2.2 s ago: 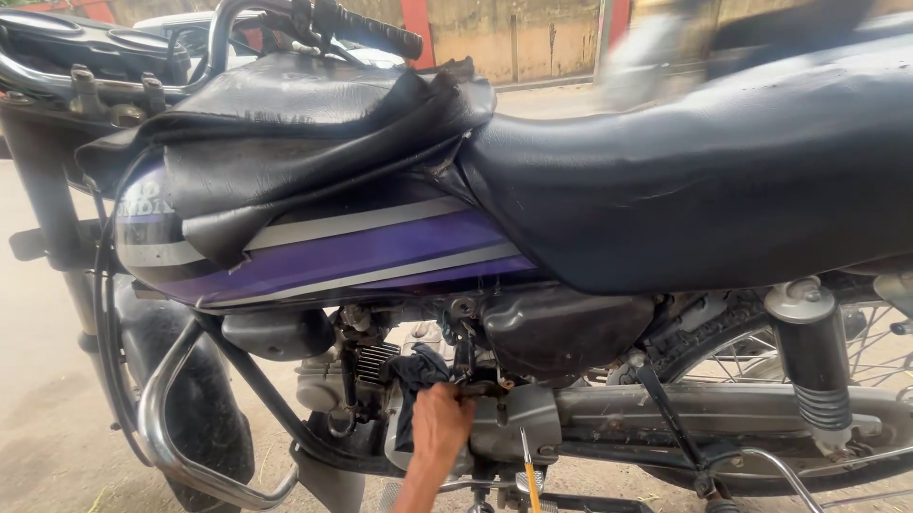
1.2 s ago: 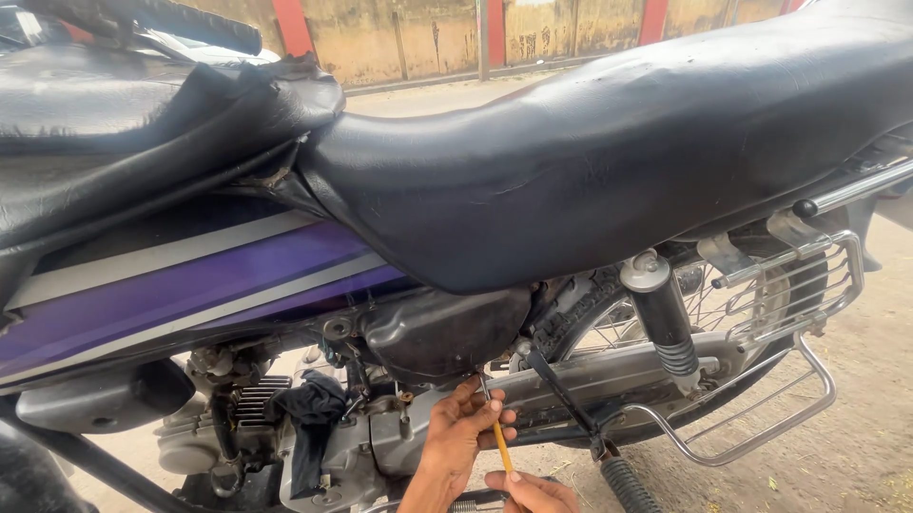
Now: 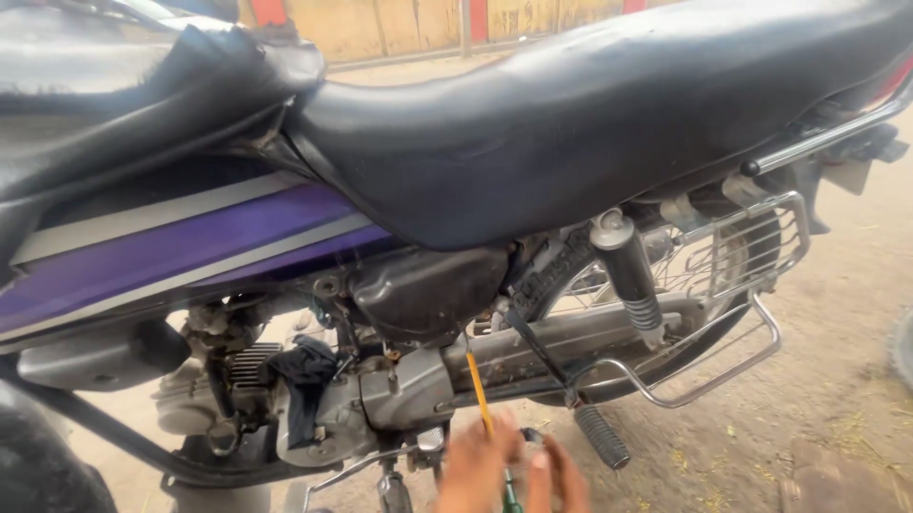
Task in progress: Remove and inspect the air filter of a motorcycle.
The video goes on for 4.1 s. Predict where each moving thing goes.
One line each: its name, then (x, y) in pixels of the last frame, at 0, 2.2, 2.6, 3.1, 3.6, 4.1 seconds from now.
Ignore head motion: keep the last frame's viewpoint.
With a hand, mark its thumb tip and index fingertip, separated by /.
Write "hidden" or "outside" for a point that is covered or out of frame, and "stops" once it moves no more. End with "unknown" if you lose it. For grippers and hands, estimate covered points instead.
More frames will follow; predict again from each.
screwdriver with yellow shaft and green handle: (488, 423) (493, 437) (488, 434) (497, 442) (502, 460) (504, 454)
left hand: (507, 416)/(509, 417) (489, 399)/(499, 405) (481, 388)/(489, 393) (484, 385)/(488, 392) (485, 386)/(490, 390) (485, 383)/(490, 384)

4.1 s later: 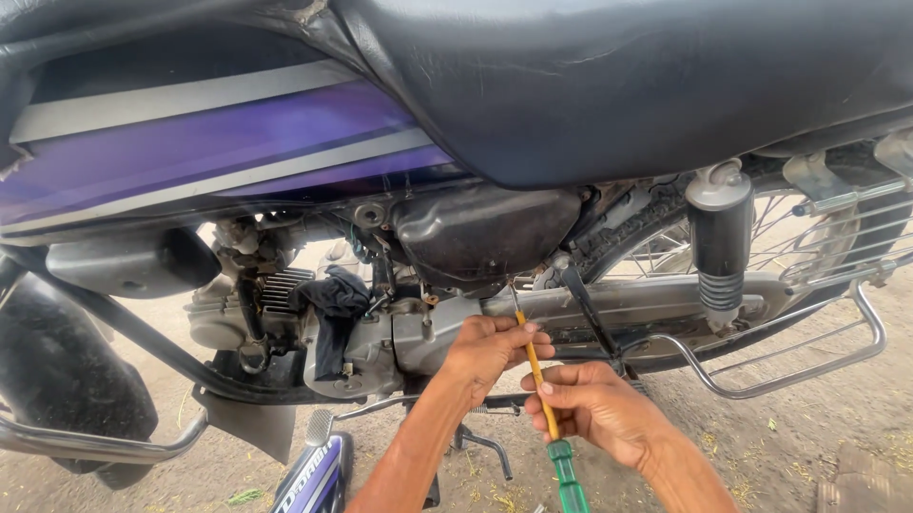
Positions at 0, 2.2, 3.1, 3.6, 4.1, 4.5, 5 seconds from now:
screwdriver with yellow shaft and green handle: (545, 402) (537, 382) (542, 394) (545, 395) (542, 409) (548, 413) (549, 405)
left hand: (534, 327)/(536, 330) (145, 373)/(114, 359) unknown
right hand: (537, 385)/(525, 392) (537, 368)/(520, 373) (540, 372)/(523, 375) (539, 377)/(527, 381) (538, 381)/(525, 392) stops

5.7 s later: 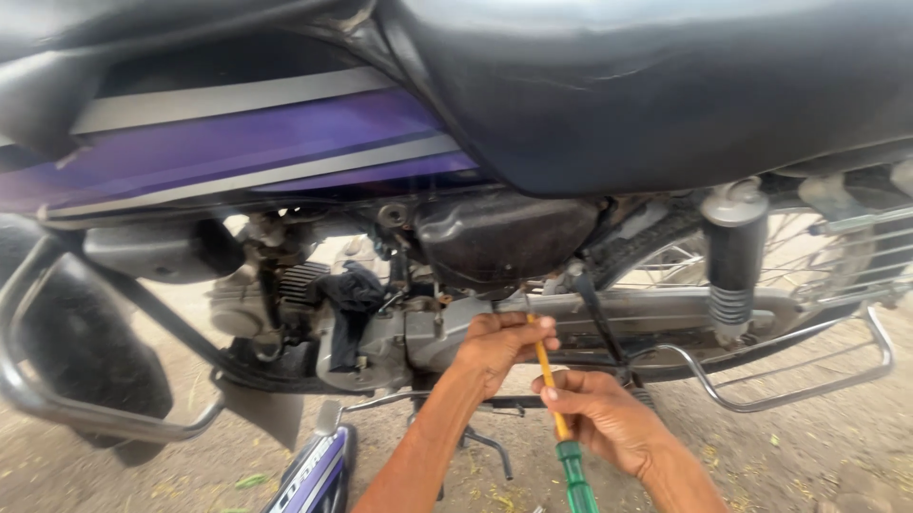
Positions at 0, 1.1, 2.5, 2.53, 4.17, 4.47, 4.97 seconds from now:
screwdriver with yellow shaft and green handle: (555, 406) (567, 429) (444, 384) (443, 381) (437, 360) (415, 343) (422, 364)
left hand: (547, 323)/(550, 327) (413, 324)/(417, 320) (414, 263)/(422, 244) (412, 262)/(419, 243) (404, 243)/(405, 230) (423, 288)/(427, 280) (416, 292)/(430, 289)
right hand: (550, 391)/(534, 392) (550, 451)/(558, 456) (430, 376)/(422, 379) (427, 372)/(419, 375) unknown

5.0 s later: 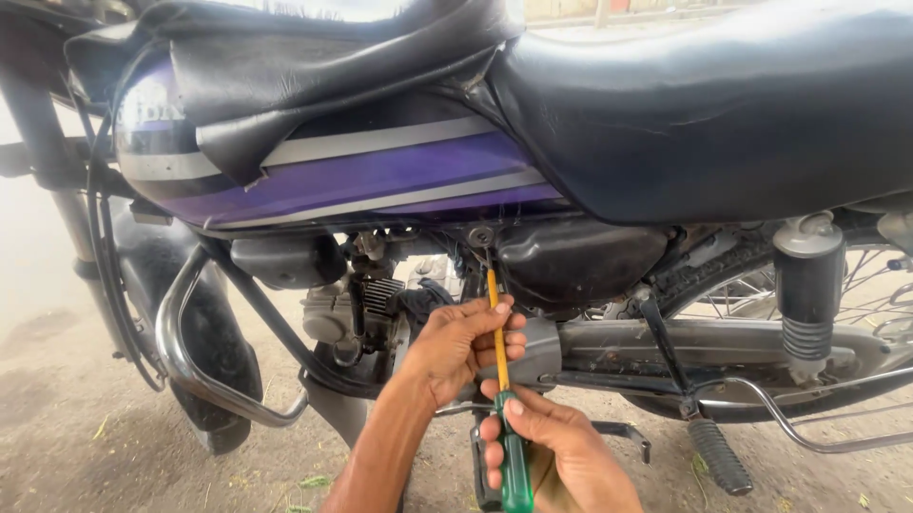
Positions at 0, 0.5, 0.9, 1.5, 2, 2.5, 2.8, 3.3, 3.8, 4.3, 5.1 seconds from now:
left hand: (498, 302)/(508, 301) (492, 300)/(510, 304) (490, 299)/(508, 309) (490, 293)/(512, 301) (491, 289)/(511, 297) (491, 284)/(506, 293) (491, 282)/(506, 295) (488, 280)/(501, 288) (487, 283)/(494, 285) (485, 282)/(490, 279) (490, 278)/(479, 260)
right hand: (513, 402)/(481, 388) (497, 399)/(470, 393) (502, 396)/(469, 388) (503, 356)/(476, 362) (500, 348)/(476, 353) (498, 345)/(470, 350) (495, 348)/(468, 351) (503, 355)/(475, 354) (499, 350)/(467, 350) (497, 358)/(472, 357) (505, 361)/(477, 358)

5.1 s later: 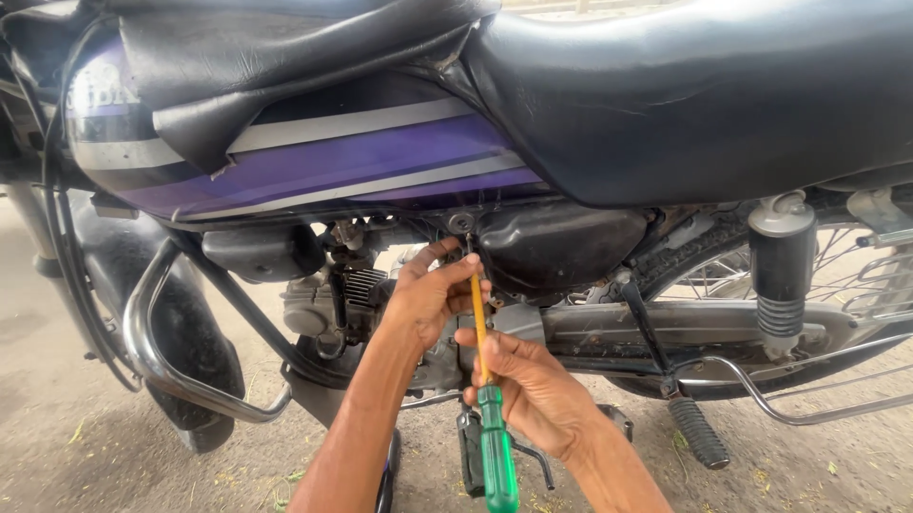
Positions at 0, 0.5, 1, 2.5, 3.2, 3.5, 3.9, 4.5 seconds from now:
screwdriver with yellow shaft and green handle: (484, 356) (484, 355) (496, 362) (616, 411) (698, 337) (708, 329) (713, 332) (720, 323)
left hand: (468, 263)/(457, 246) (465, 248)/(464, 238) (473, 240)/(471, 252) (538, 307)/(535, 308) (674, 253)/(667, 244) (673, 246)/(669, 242) (669, 245)/(668, 239) (746, 331)/(777, 351)
right hand: (484, 344)/(456, 342) (491, 330)/(461, 336) (486, 363)/(470, 361) (608, 424)/(595, 414) (695, 318)/(670, 316) (723, 323)/(702, 312) (728, 379)/(733, 358) (794, 370)/(804, 349)

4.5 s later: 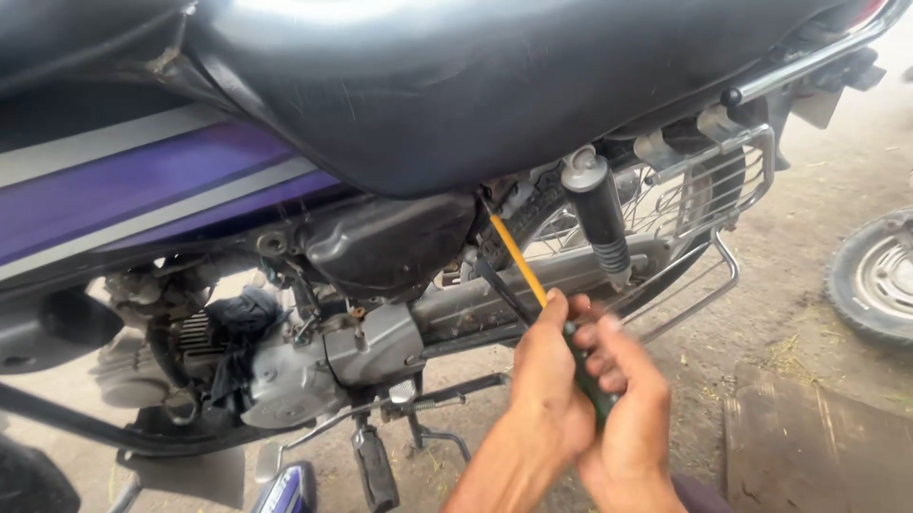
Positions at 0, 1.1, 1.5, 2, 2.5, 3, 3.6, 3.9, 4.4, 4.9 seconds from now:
left hand: (568, 301)/(597, 314) (539, 270)/(553, 278) (542, 275)/(555, 278) (538, 276)/(560, 281) (544, 276)/(563, 284) (541, 269)/(552, 278) (542, 270)/(560, 278) (537, 268)/(555, 272) (536, 267)/(555, 268) (531, 269)/(547, 269)
right hand: (607, 334)/(616, 307) (590, 360)/(576, 331) (575, 374)/(563, 332) (588, 362)/(559, 344) (579, 370)/(579, 322) (577, 369)/(587, 317) (570, 367)/(568, 339) (586, 369)/(571, 336) (591, 372)/(585, 322) (579, 380)/(585, 326)

